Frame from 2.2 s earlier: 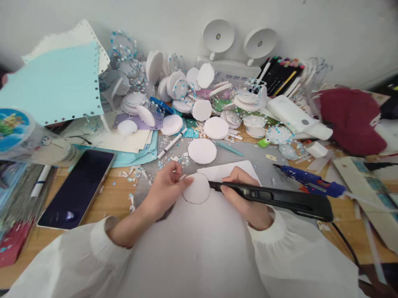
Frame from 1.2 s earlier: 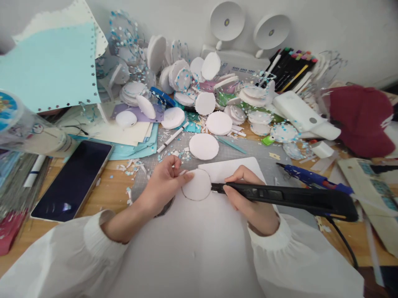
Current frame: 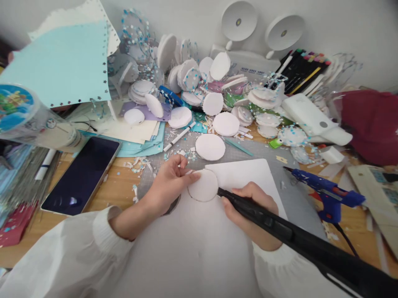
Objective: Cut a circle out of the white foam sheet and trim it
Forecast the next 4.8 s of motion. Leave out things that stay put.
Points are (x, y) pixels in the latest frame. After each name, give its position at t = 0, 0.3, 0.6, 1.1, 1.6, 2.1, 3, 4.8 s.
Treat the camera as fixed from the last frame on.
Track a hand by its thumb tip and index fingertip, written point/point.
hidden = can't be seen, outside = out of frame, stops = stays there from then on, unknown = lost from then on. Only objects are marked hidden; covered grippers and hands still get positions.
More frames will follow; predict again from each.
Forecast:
black utility knife: (283, 231) (277, 237) (273, 239) (271, 244) (279, 246) (282, 237) (389, 290) outside
white foam sheet: (199, 242) (199, 242) (199, 242) (199, 242) (199, 242) (199, 242) (193, 266) hidden
white foam circle: (203, 185) (203, 185) (203, 185) (203, 185) (203, 184) (182, 156) (272, 212) (371, 253)
left hand: (206, 173)/(183, 169) (206, 173)/(183, 168) (205, 173)/(183, 168) (206, 174)/(182, 168) (202, 171)/(182, 167) (178, 147)/(161, 149) outside/(210, 297) unknown
right hand: (224, 199)/(235, 203) (224, 200)/(234, 206) (223, 201)/(233, 209) (223, 203)/(233, 212) (220, 206)/(233, 215) (232, 193)/(245, 193) (307, 225)/(316, 208) outside

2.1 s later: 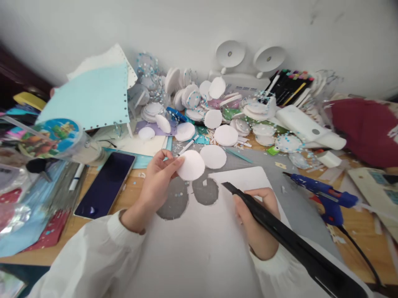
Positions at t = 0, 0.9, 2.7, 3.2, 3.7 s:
black utility knife: (280, 233) (374, 275) outside (302, 257) (294, 240)
white foam sheet: (202, 247) (204, 264) hidden hidden (4, 26)
white foam circle: (190, 166) (272, 213) (356, 243) (246, 224) (244, 219)
left hand: (187, 158)/(173, 161) (205, 296)/(220, 290) unknown
right hand: (234, 197)/(246, 196) (299, 221)/(307, 206) outside (268, 228)/(274, 215) (264, 221)/(269, 209)

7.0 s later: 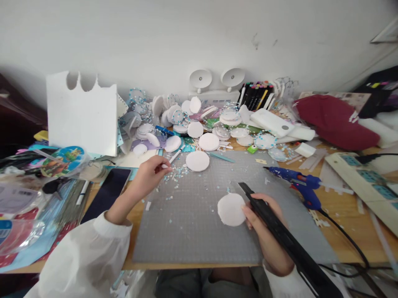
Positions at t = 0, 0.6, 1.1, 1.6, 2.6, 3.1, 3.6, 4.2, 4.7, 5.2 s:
black utility knife: (280, 233) (277, 232) (281, 238) (271, 241) (236, 202) (223, 176) (207, 194) (207, 193) (208, 193) (220, 177)
white foam circle: (231, 209) (232, 210) (233, 211) (215, 218) (184, 194) (182, 192) (185, 191) (184, 192) (186, 192) (181, 194)
left hand: (173, 169)/(172, 169) (146, 201)/(143, 207) (112, 254)/(108, 258) (132, 290)/(145, 251) (185, 191)/(199, 186) (196, 205)/(186, 190) (195, 203)/(186, 182) (194, 202)/(184, 184) (194, 204)/(187, 186) (189, 199)/(195, 193)
right hand: (244, 208)/(252, 197) (243, 208)/(251, 197) (244, 209)/(252, 198) (228, 211)/(234, 200) (227, 191)/(232, 177) (221, 182)/(218, 173) (196, 200)/(205, 193) (196, 198)/(205, 191) (196, 199)/(206, 191) (210, 178)/(215, 178)

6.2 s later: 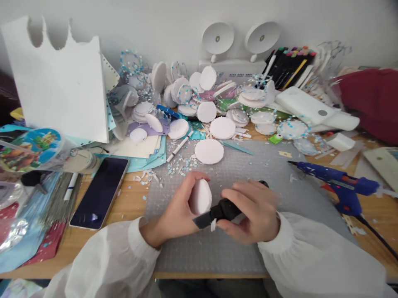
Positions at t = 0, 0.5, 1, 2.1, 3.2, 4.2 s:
black utility knife: (228, 208) (226, 206) (225, 205) (243, 177) (224, 203) (226, 201)
left hand: (219, 217)/(210, 184) (214, 216)/(204, 191) (211, 214)/(203, 194) unknown
right hand: (221, 219)/(224, 199) (213, 217)/(221, 199) (212, 215)/(222, 199) (230, 179)/(234, 178) (211, 210)/(221, 198) (212, 209)/(223, 196)

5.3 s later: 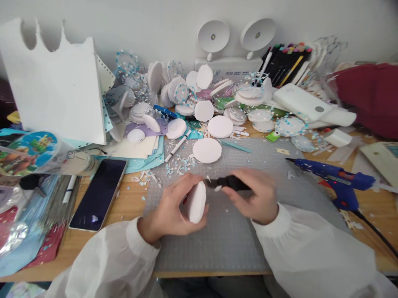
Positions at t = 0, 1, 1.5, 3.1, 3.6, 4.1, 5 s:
black utility knife: (234, 182) (235, 179) (230, 179) (223, 177) (234, 169) (249, 148) (253, 150)
white foam circle: (196, 202) (188, 186) (190, 188) (184, 183) (130, 269) (156, 247) (201, 210)
left hand: (205, 209)/(207, 186) (190, 182)/(206, 177) (201, 189)/(205, 173) (202, 181)/(195, 171) (158, 265)/(162, 252) unknown
right hand: (222, 189)/(228, 182) (223, 182)/(230, 179) (218, 184)/(223, 176) (215, 181)/(211, 169) (223, 175)/(224, 160) (246, 159)/(250, 142) (240, 168)/(245, 144)

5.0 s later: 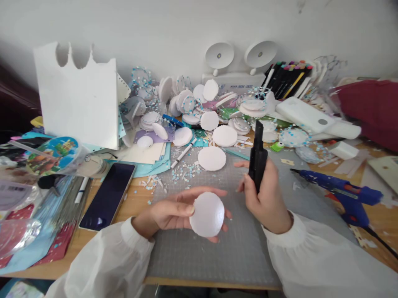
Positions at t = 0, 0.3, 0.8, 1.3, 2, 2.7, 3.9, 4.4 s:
black utility knife: (257, 160) (250, 173) (228, 215) (227, 214) (230, 210) (243, 196) (230, 218) (231, 213)
white foam circle: (207, 214) (206, 207) (207, 199) (207, 201) (208, 203) (209, 209) (211, 214) (203, 224)
left hand: (195, 211)/(225, 194) (199, 226)/(219, 188) (209, 225)/(215, 182) (211, 233)/(215, 183) (214, 239)/(216, 189) (211, 241)/(223, 191) (201, 247)/(224, 198) (182, 224)/(222, 210)
right hand: (244, 177)/(249, 153) (240, 182)/(248, 159) (217, 224)/(230, 214) (216, 219)/(230, 211) (219, 216)/(233, 210) (231, 199)/(238, 197) (221, 227)/(227, 214) (220, 221)/(230, 211)

